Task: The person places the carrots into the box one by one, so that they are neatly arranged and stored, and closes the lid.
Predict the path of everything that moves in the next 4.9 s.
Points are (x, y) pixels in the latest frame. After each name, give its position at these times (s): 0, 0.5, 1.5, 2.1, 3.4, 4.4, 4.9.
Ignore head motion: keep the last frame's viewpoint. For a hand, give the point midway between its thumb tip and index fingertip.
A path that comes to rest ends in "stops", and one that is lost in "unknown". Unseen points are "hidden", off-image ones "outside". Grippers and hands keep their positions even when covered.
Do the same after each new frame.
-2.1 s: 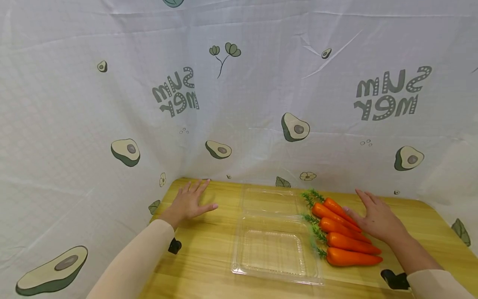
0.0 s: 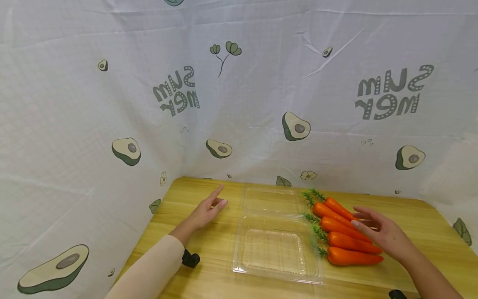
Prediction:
orange carrot with green top: (350, 257) (350, 257) (350, 257) (348, 257) (345, 262) (365, 256) (367, 246)
left hand: (234, 194) (242, 203) (254, 214) stops
right hand: (365, 217) (362, 231) (357, 253) (352, 258) (346, 263) (368, 256) (372, 244)

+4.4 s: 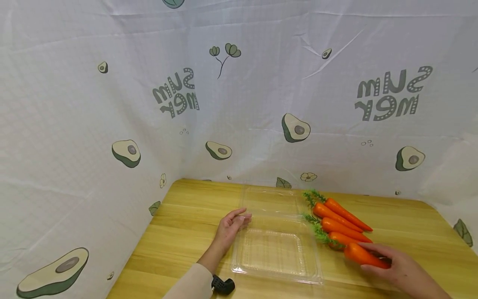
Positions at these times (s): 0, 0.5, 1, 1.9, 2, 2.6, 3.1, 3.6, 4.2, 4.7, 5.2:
orange carrot with green top: (366, 257) (368, 247) (351, 245) (327, 244) (325, 244) (312, 244) (302, 246) (293, 245) (280, 255) (277, 258) (275, 260)
right hand: (369, 257) (373, 245) (357, 249) (330, 246) (328, 245) (316, 247) (307, 250) (297, 248) (283, 258) (278, 261) (275, 262)

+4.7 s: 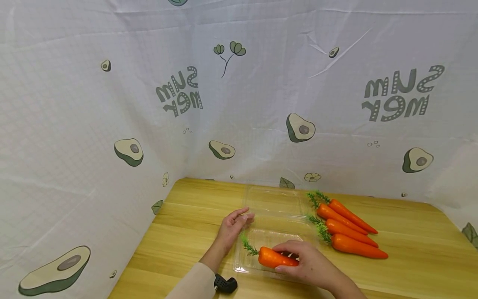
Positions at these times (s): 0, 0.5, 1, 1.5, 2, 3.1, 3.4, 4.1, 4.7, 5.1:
orange carrot with green top: (355, 246) (355, 246) (355, 246) (355, 246) (355, 246) (355, 246) (351, 245) (350, 247) (354, 237) (338, 231)
right hand: (281, 263) (278, 264) (278, 268) (279, 264) (299, 245) (354, 236) (351, 242) (353, 247) (358, 236) (344, 231)

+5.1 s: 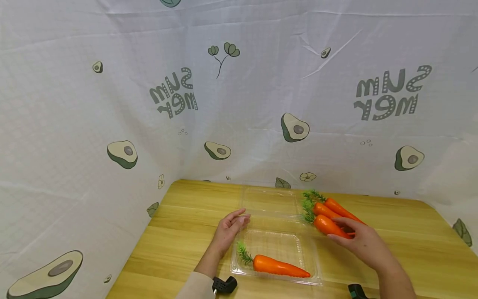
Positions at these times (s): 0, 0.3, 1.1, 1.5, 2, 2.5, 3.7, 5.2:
orange carrot with green top: (333, 228) (324, 226) (296, 231) (286, 240) (276, 248) (276, 250) stops
right hand: (339, 229) (330, 229) (301, 233) (291, 240) (278, 250) (276, 251) (279, 245) (326, 227)

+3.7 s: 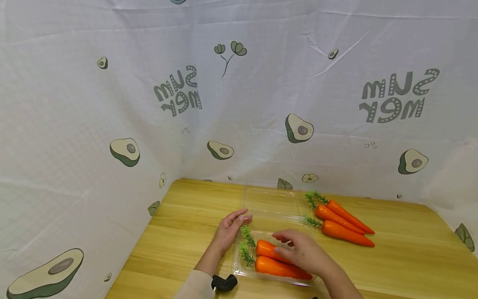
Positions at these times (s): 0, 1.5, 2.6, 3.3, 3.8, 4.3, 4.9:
right hand: (281, 247) (330, 229) (348, 230) (345, 234) (346, 236) (353, 234) (358, 232)

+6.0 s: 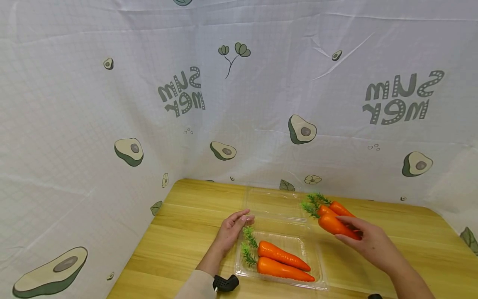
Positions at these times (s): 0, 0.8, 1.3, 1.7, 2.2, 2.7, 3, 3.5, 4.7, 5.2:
orange carrot with green top: (338, 228) (322, 231) (313, 234) (306, 236) (300, 238) (292, 237) (287, 240) (285, 239) (281, 237) (280, 238)
right hand: (346, 230) (329, 233) (319, 237) (312, 239) (305, 240) (297, 239) (291, 241) (288, 240) (283, 239) (283, 240)

